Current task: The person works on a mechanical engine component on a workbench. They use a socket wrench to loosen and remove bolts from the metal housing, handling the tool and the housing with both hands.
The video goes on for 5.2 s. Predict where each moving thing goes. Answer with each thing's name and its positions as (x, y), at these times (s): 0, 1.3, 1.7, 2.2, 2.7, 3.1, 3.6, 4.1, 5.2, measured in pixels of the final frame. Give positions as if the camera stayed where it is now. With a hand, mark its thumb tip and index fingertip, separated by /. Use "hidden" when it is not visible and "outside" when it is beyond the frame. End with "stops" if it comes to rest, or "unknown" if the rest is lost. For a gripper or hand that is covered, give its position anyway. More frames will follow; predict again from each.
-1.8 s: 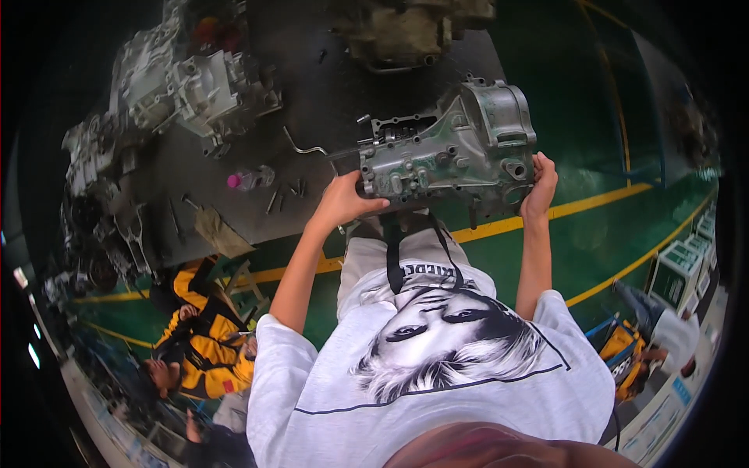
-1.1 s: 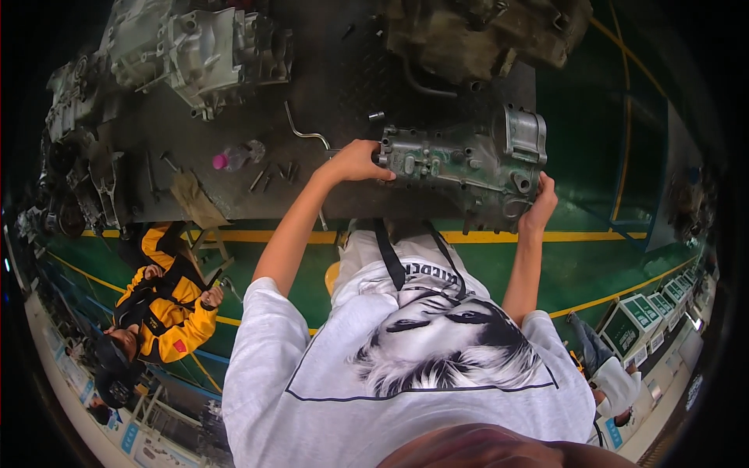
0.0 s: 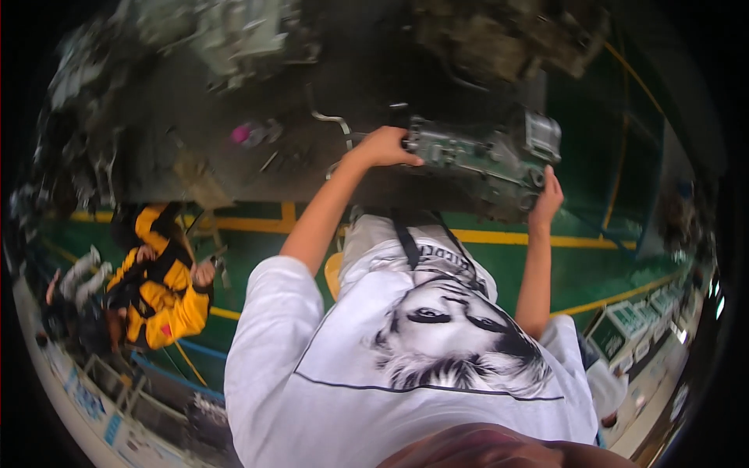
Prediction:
long steel bolt: (269, 161) (270, 161) (266, 170) (487, 139) (510, 157) hidden hidden hidden hidden
short steel bolt: (285, 174) (285, 174) (285, 174) (285, 174) (285, 174) hidden hidden hidden (472, 190)
left hand: (418, 164)/(407, 144) (267, 167)/(258, 163) (260, 178)/(255, 177) (461, 144)/(458, 133) (500, 160)/(496, 149) (382, 110)/(379, 109) (274, 207)/(279, 208) (275, 161)/(263, 161) (329, 168)/(322, 163)
right hand: (550, 167)/(540, 169) (552, 168)/(540, 174) (551, 166)/(542, 176) (548, 164)/(538, 175) (549, 169)/(540, 180) (539, 171)/(548, 168) (498, 153)/(501, 143) (429, 186)/(428, 178) (471, 196)/(478, 193)

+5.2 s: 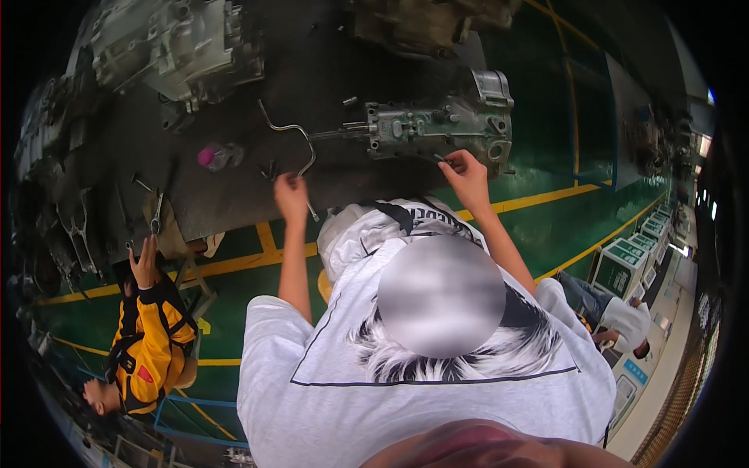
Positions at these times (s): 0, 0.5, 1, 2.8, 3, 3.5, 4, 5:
short steel bolt: (442, 159) (426, 156) (423, 153) (403, 167) (402, 160) (399, 158) (391, 152) hidden
short steel bolt: hidden hidden hidden hidden hidden hidden (270, 175) (284, 153)
left hand: (298, 177)/(290, 174) (284, 179)/(274, 179) (298, 175)/(290, 178) (280, 167)/(268, 165) (283, 169)/(270, 167) (276, 173)/(270, 169) (270, 177)/(265, 179) (283, 154)/(287, 157)
right hand: (442, 164)/(448, 160) (426, 159)/(433, 156) (422, 158)/(429, 151) (414, 174)/(419, 168) (415, 163)/(418, 158) (408, 158)/(413, 153) (398, 156)/(409, 151) (407, 151)/(409, 144)

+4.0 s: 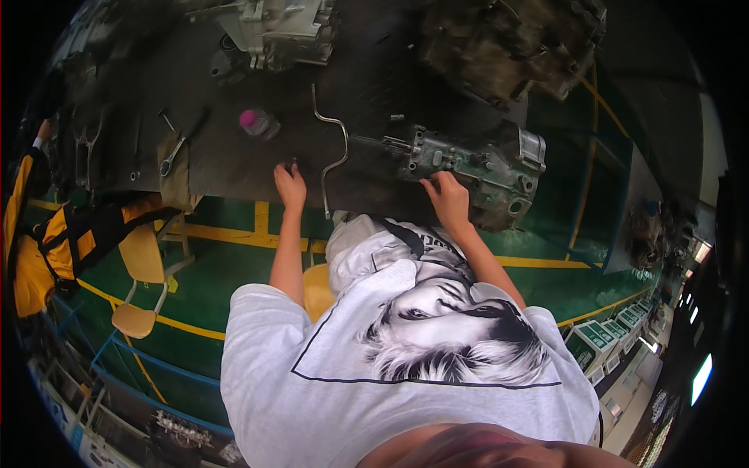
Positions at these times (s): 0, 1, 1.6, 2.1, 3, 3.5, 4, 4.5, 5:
short steel bolt: (424, 180) hidden hidden (471, 142) hidden hidden hidden hidden hidden
short steel bolt: (294, 163) (316, 147) (346, 171) (374, 193) (439, 142) (462, 165) (437, 131) stops
short steel bolt: hidden hidden hidden (381, 196) (397, 178) (406, 185) (409, 198) (413, 194) (418, 194)
left hand: (293, 165)/(288, 165) (315, 147)/(316, 151) (337, 156)/(337, 155) (376, 195)/(375, 194) (392, 181)/(397, 177) (409, 190)/(413, 184) (411, 207)/(409, 195) (418, 199)/(417, 193) (422, 195)/(422, 191)
right hand: (424, 185)/(435, 183) (432, 183)/(436, 177) (449, 177)/(457, 174) (474, 148)/(476, 142) (446, 149)/(447, 139) (466, 170)/(465, 162) (442, 132)/(442, 124) (443, 137)/(442, 129) (437, 137)/(437, 131)

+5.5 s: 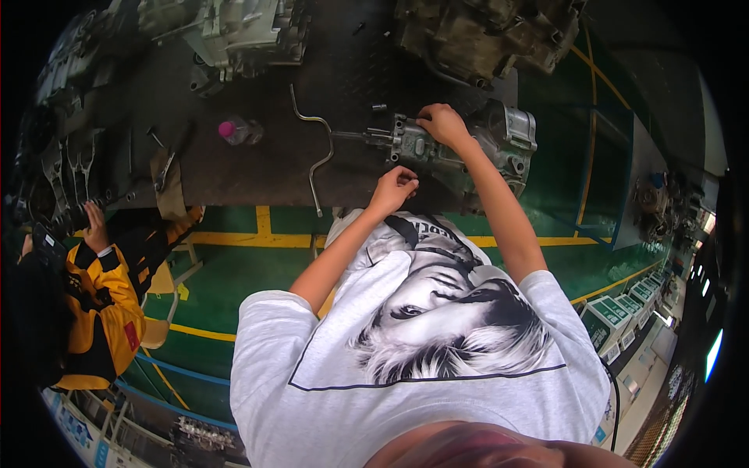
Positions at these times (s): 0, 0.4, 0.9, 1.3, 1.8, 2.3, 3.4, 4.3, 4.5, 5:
short steel bolt: (411, 181) (405, 185) (403, 197) (394, 198) (383, 200) (415, 189) (427, 171) hidden hidden hidden
left hand: (417, 181)/(415, 178) (410, 185)/(409, 182) (405, 197)/(401, 183) (401, 204)/(402, 191) (106, 326)/(85, 355) (385, 196)/(387, 192) (401, 178)/(399, 173) (403, 179)/(402, 169) (426, 170)/(416, 168) (418, 162)/(409, 155)
right hand: (418, 121)/(422, 117) (420, 121)/(427, 118) (411, 210)/(406, 199) (404, 206)/(403, 199) (390, 201)/(387, 190) (417, 194)/(422, 186) (427, 175)/(435, 170) (420, 175)/(434, 183) (441, 174)/(450, 179) (436, 159)/(439, 156)

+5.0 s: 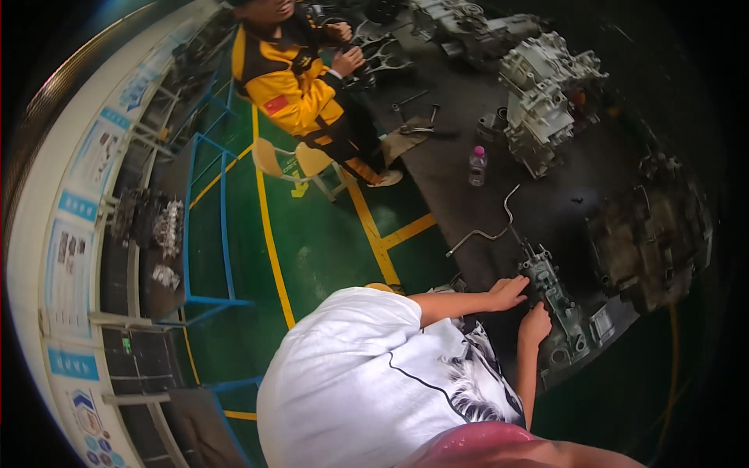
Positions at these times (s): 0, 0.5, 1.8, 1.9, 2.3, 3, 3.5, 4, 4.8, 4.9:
left hand: (523, 296)/(524, 285) (520, 282)/(518, 274) (518, 288)/(517, 281) (516, 285)/(515, 279) (519, 289)/(513, 283) (523, 298)/(518, 304) (489, 256)/(484, 262) (479, 252)/(475, 255) (418, 243)/(416, 248) (401, 248)/(399, 252)
right hand: (533, 307)/(537, 307) (526, 298)/(532, 297) (525, 302)/(533, 303) (521, 299)/(528, 299) (524, 304)/(530, 305) (510, 311)/(522, 305) (501, 303)/(498, 305) (478, 304)/(489, 300) (525, 305)/(531, 316) (514, 301)/(519, 310)

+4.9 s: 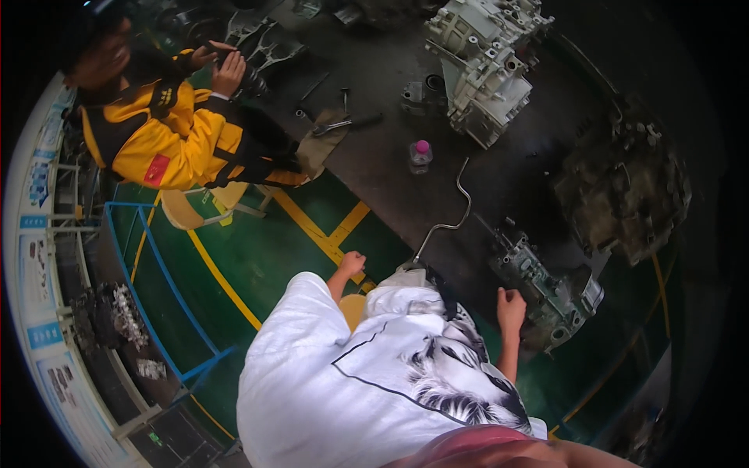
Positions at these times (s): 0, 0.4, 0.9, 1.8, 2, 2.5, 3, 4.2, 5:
ratchet wrench with extension and socket: (345, 124) (345, 124) (339, 133) (377, 193) (468, 308) (495, 380) (524, 368) (533, 327) (527, 305)
left hand: (364, 256)/(363, 260) (329, 194)/(334, 197) (359, 121)/(368, 134) (368, 224)/(363, 227) (405, 299)/(408, 287) (447, 364)/(448, 349) (475, 371)/(477, 362) (513, 290)/(511, 299) (491, 328)/(488, 330)
right hand: (502, 289)/(508, 293) (467, 293)/(474, 287) (452, 285)/(460, 282) (449, 283)/(450, 276) (487, 301)/(490, 279) (518, 369)/(509, 367) (534, 349)/(539, 332) (557, 303)/(543, 303) (519, 304)/(532, 307)

